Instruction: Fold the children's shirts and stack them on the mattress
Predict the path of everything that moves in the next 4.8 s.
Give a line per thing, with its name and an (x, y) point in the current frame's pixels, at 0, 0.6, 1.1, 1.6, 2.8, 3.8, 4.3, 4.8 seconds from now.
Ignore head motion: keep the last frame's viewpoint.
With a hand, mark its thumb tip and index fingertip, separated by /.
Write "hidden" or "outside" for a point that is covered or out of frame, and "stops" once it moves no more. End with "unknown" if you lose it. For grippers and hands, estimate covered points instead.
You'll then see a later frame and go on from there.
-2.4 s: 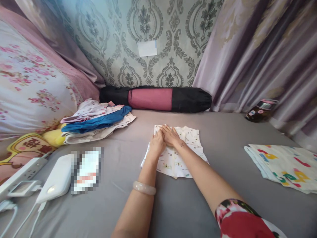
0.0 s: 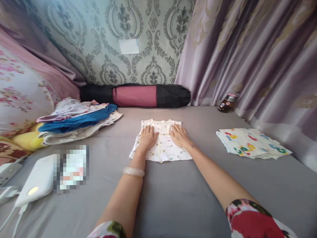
white children's shirt with small prints: (161, 140) (163, 141) (162, 141) (162, 142) (163, 134) (164, 128) stops
left hand: (157, 133)/(153, 127) (141, 133)/(140, 131) (138, 137)/(138, 136) (140, 139)/(135, 137) (140, 133)/(142, 132) unknown
right hand: (171, 132)/(171, 126) (182, 135)/(183, 137) (182, 135)/(182, 134) (184, 136)/(184, 133) (186, 133)/(184, 131) (181, 124)/(180, 125) (181, 123)/(181, 124) (181, 123)/(181, 122)

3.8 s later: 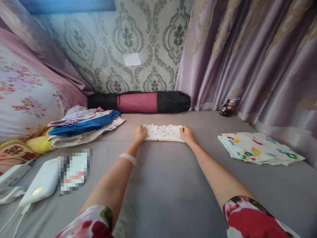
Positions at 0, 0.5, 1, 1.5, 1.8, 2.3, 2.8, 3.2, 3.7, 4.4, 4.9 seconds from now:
right hand: (181, 128)/(181, 130) (181, 128)/(181, 129) (181, 127)/(181, 126) (164, 128)/(164, 128) (164, 129)/(164, 127) (165, 129)/(165, 128) (165, 127)/(163, 126) (164, 127)/(161, 120) (161, 131)/(159, 127) (160, 133)/(158, 128) (162, 133)/(162, 128)

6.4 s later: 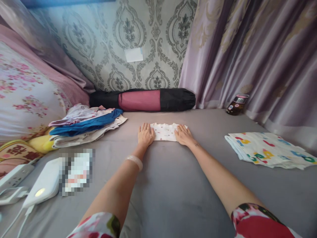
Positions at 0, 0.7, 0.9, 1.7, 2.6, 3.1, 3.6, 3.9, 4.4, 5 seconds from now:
left hand: (153, 130)/(150, 125) (150, 131)/(148, 127) (148, 135)/(147, 129) (145, 134)/(146, 132) (146, 134)/(146, 132) (146, 134)/(146, 133) (143, 134)/(144, 131) (141, 135)/(143, 130) (141, 132)/(142, 129) (149, 135)/(150, 129)
right hand: (176, 131)/(179, 126) (179, 131)/(182, 126) (179, 131)/(182, 126) (171, 129)/(172, 125) (158, 130)/(159, 125) (156, 131)/(156, 127) (149, 131)/(151, 126) (149, 131)/(151, 126) (142, 131)/(143, 127) (154, 131)/(153, 125)

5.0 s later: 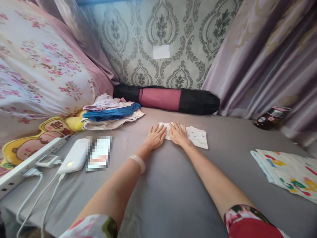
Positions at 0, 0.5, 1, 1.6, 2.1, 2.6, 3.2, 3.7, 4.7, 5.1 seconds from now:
white children's shirt with small prints: (182, 135) (182, 135) (182, 135) (182, 135) (182, 135) (184, 134) (183, 135) (183, 135) (188, 130) (187, 146)
left hand: (165, 134)/(166, 128) (167, 136)/(168, 131) (167, 137)/(168, 131) (167, 137)/(168, 131) (169, 132)/(167, 133) (167, 130)/(168, 127) (171, 127)/(170, 122) (167, 130)/(169, 125) (167, 123)/(169, 121) (161, 141)/(166, 139)
right hand: (170, 130)/(170, 125) (171, 131)/(170, 126) (178, 132)/(178, 127) (188, 132)/(188, 128) (190, 133)/(191, 129) (197, 135)/(193, 130) (197, 137)/(197, 132) (197, 135)/(196, 129) (210, 132)/(208, 130) (214, 152)/(206, 149)

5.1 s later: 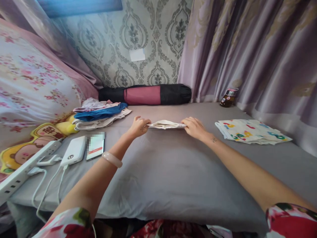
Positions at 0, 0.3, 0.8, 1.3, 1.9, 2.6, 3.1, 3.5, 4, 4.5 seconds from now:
white children's shirt with small prints: (166, 125) (166, 133) stops
left hand: (146, 126)/(151, 125) (145, 136)/(150, 134) (152, 131)/(156, 130) (166, 143)/(164, 128) (162, 133)/(165, 129) (161, 131)/(159, 127) (160, 130)/(157, 126) (158, 131)/(155, 128) (150, 131)/(149, 127) (149, 130)/(152, 127)
right hand: (186, 126)/(181, 126) (188, 136)/(181, 136) (179, 132)/(173, 132) (166, 135)/(165, 128) (165, 134)/(164, 128) (168, 132)/(168, 126) (169, 132)/(170, 126) (170, 133)/(173, 128) (177, 131)/(180, 127) (174, 131)/(175, 125)

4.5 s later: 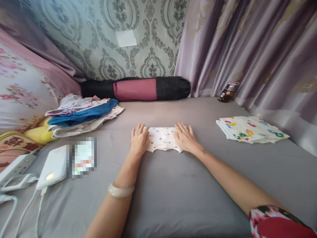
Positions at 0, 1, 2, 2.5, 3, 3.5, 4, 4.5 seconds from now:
left hand: (147, 133)/(149, 128) (149, 135)/(152, 134) (138, 132)/(141, 131) (135, 131)/(138, 129) (139, 132)/(143, 129) (152, 138)/(155, 133) (158, 139)/(157, 132) (156, 139)/(155, 132)
right hand: (175, 132)/(175, 125) (161, 136)/(159, 130) (153, 137)/(152, 130) (141, 137)/(142, 129) (144, 137)/(144, 128) (156, 137)/(156, 129) (166, 136)/(168, 128) (169, 137)/(169, 129)

